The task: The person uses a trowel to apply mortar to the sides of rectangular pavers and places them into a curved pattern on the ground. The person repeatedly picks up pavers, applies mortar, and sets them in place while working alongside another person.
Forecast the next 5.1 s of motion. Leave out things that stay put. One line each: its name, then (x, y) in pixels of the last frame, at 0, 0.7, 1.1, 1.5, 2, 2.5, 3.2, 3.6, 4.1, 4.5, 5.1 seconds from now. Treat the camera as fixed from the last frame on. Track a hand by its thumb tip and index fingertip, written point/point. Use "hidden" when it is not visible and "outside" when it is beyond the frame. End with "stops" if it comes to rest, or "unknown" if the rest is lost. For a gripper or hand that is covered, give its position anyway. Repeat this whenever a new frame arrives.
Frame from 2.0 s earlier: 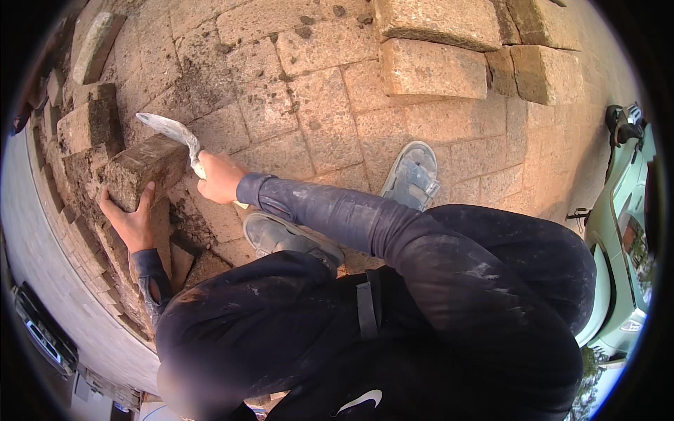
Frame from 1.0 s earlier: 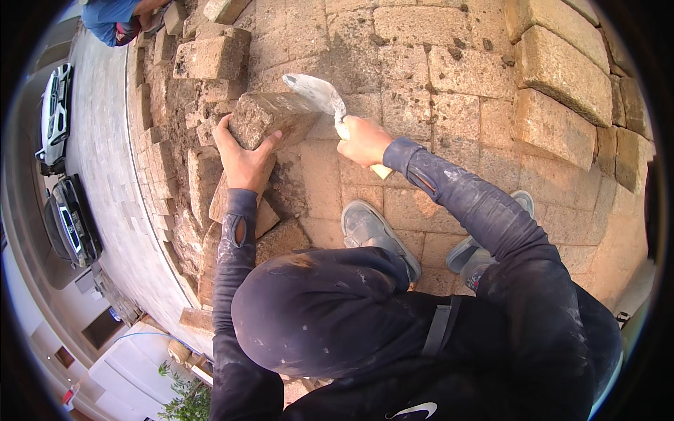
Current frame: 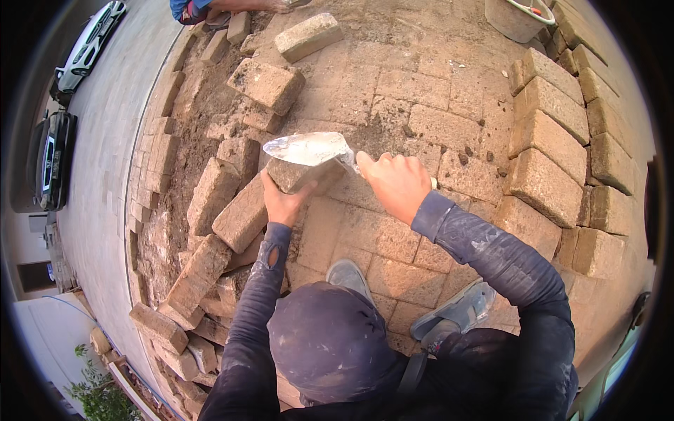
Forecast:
metal trowel with wooden handle: (313, 149) (546, 208) hidden (622, 290) (594, 302) (572, 299) (568, 287) (495, 168) (462, 176) (549, 260) (506, 215)
tan rectangular paver: (300, 174) (330, 172) (576, 222) (553, 240) (551, 238) (529, 239) (547, 229) (538, 233) stops
tan rectangular paver: (266, 84) (266, 84) (266, 84) (266, 84) (266, 84) (266, 84) (266, 84) (266, 84) (266, 84) (263, 79) (268, 107)
left hand: (313, 181)/(278, 160) (319, 178)/(302, 131) (499, 236)/(557, 216) (501, 276)/(532, 257) (496, 265)/(535, 246) (475, 257)/(483, 209) (500, 246)/(508, 204) (409, 118)/(391, 119) (294, 99)/(250, 119) (302, 74)/(259, 94) (284, 129)/(257, 103)
right hand: (381, 169)/(378, 161) (520, 288)/(524, 276) (592, 323)/(597, 320) (575, 307)/(579, 306) (560, 281)/(559, 285) (534, 282)/(538, 282) (526, 282)/(546, 274) (449, 236)/(455, 227) (451, 240)/(456, 234) (500, 304)/(508, 300) (467, 278)/(474, 271)

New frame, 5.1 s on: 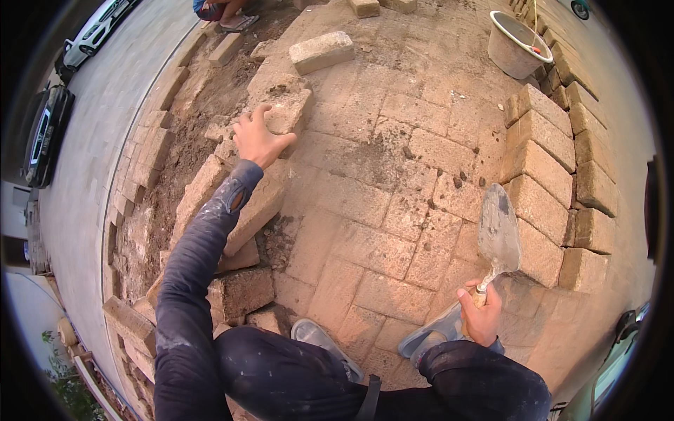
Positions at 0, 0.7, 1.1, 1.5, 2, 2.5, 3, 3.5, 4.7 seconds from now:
metal trowel with wooden handle: (499, 234) (417, 216) (407, 205) (396, 176) (386, 186) (395, 175) (389, 181) (388, 171) (376, 170)
tan rectangular paver: (279, 113) (319, 183) (344, 192) (363, 192) (365, 190) (357, 189) (355, 188) (353, 189) (341, 176)
left hand: (292, 137)/(268, 107) (300, 202)/(318, 149) (330, 212)/(326, 162) (353, 212)/(350, 164) (355, 209)/(349, 161) (358, 204)/(329, 164) (356, 201)/(329, 160) (355, 202)/(329, 162) (326, 172)/(302, 151)
right hand: (461, 292)/(467, 286) (410, 271)/(414, 262) (396, 270)/(404, 246) (383, 251)/(392, 233) (384, 247)/(389, 238) (393, 249)/(399, 235) (396, 244)/(399, 234) (389, 240)/(394, 235) (381, 226)/(383, 214)

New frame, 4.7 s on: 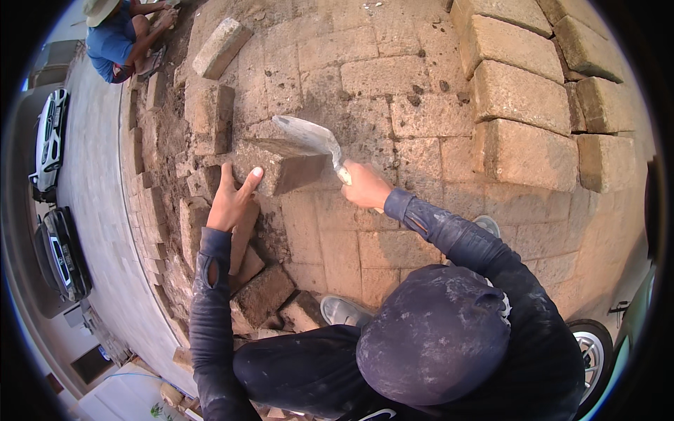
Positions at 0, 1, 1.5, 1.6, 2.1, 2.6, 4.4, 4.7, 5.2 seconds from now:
metal trowel with wooden handle: (312, 137) (299, 143) (300, 136) (285, 141) (303, 138) (299, 130) (282, 157) (288, 153) (287, 140)
tan rectangular paver: (276, 166) (278, 170) (274, 170) (270, 173) (276, 169) (264, 168) (260, 175) (256, 175) (264, 171)
left hand: (255, 175)/(235, 163) (279, 200)/(240, 145) (281, 197)/(235, 148) (281, 198)/(233, 153) (288, 185)/(231, 155) (260, 188)/(216, 165) (263, 191)/(225, 175) (262, 186)/(224, 174) (278, 189)/(227, 178)
right hand: (343, 188)/(343, 173) (329, 196)/(333, 183) (331, 196)/(335, 181) (325, 204)/(329, 188) (341, 189)/(345, 175) (330, 203)/(338, 187) (327, 212)/(334, 199) (328, 208)/(336, 196) (326, 199)/(329, 185)

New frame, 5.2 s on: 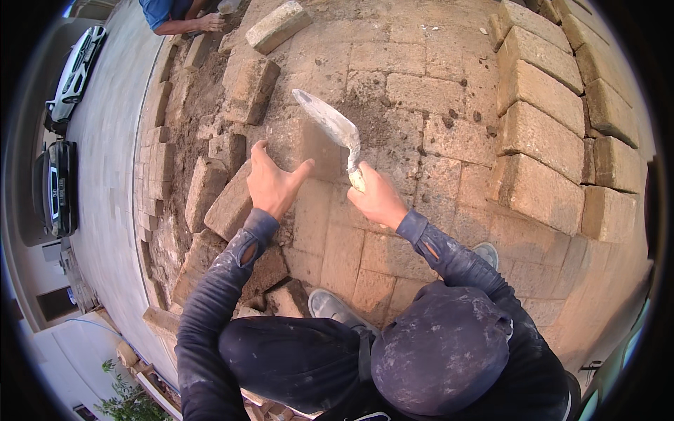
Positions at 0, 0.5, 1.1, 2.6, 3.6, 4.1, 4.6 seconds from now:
metal trowel with wooden handle: (332, 123) (331, 149) (330, 163) hidden (637, 278) (565, 295) (570, 260)
tan rectangular paver: (301, 145) (294, 150) (302, 135) (320, 151) (502, 253) (507, 252) (516, 230)
left hand: (311, 166)/(262, 142) (306, 179)/(258, 139) (315, 173)/(269, 129) (320, 117)/(265, 116) (483, 254)/(470, 204) (507, 294)/(531, 278) (523, 265)/(541, 247)
right hand: (352, 189)/(359, 177) (355, 217)/(362, 205) (402, 172)/(394, 166) (463, 40)/(461, 22) (600, 298)/(603, 295) (526, 298)/(526, 302) (539, 269)/(535, 262)

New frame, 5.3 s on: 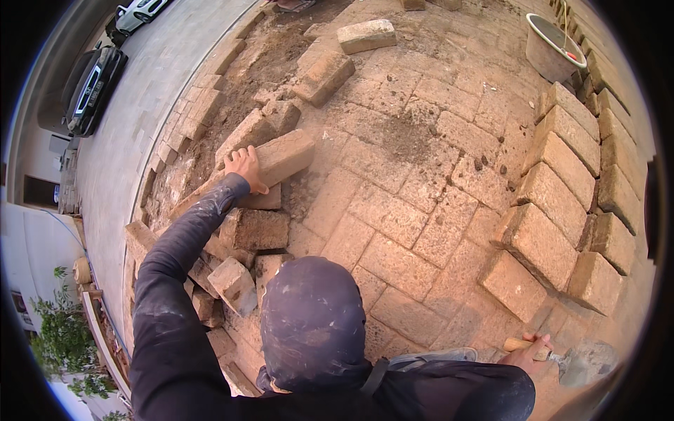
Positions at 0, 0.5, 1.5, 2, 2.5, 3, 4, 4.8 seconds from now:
metal trowel with wooden handle: (582, 364) (576, 253) (441, 193) (447, 180) (457, 187) (464, 165) (455, 189) (442, 190)
tan rectangular paver: (280, 159) (316, 147) (421, 181) (416, 178) (421, 180) (419, 183) (381, 165) (399, 181)
left hand: (262, 189)/(248, 153) (314, 153)/(306, 121) (416, 198)/(426, 147) (413, 197)/(420, 146) (423, 194)/(428, 144) (419, 199)/(426, 150) (396, 134)/(366, 126) (385, 192)/(412, 150)
right hand: (547, 334)/(543, 336) (513, 281)/(518, 284) (419, 246)/(431, 240) (429, 237)/(439, 232) (442, 232)/(449, 227) (440, 226)/(448, 220) (435, 240)/(443, 237) (423, 245)/(431, 242)

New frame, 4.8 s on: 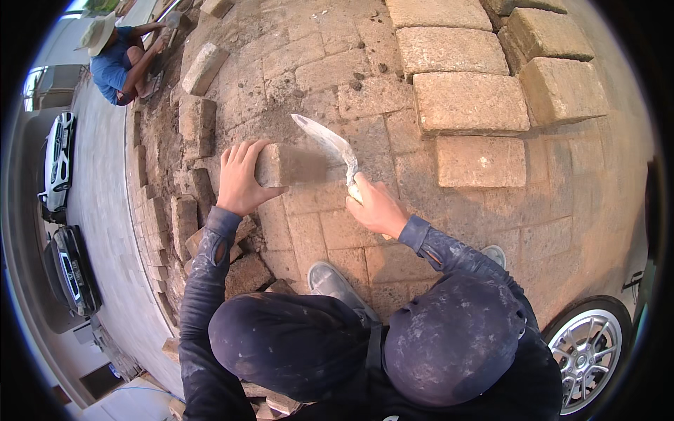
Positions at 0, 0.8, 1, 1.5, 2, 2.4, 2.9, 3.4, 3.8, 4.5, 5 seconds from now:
metal trowel with wooden handle: (327, 140) (318, 155) (307, 156) (297, 146) (304, 151) (260, 148) (325, 87) (456, 45) (532, 83) (633, 179) (584, 202)
tan rectangular paver: (290, 165) (276, 169) (276, 170) (278, 167) (272, 170) (276, 175) (286, 166) (359, 214) (358, 214) (481, 172) (473, 175)
left hand: (281, 186)/(267, 139) (280, 174)/(239, 152) (282, 175)/(241, 152) (283, 173)/(244, 150) (285, 190)/(248, 165) (286, 188)/(253, 167) (300, 188)/(265, 166) (336, 227)/(318, 171) (332, 234)/(370, 192) (474, 213)/(523, 171) (437, 214)/(468, 195)
right hand: (351, 198)/(359, 188) (338, 200)/(344, 190) (332, 205)/(338, 194) (324, 200)/(329, 188) (349, 200)/(354, 186) (320, 162)/(327, 153) (363, 148)/(382, 138) (475, 139)/(479, 139) (523, 174)/(520, 174) (600, 231)/(591, 230) (525, 218)/(540, 215)

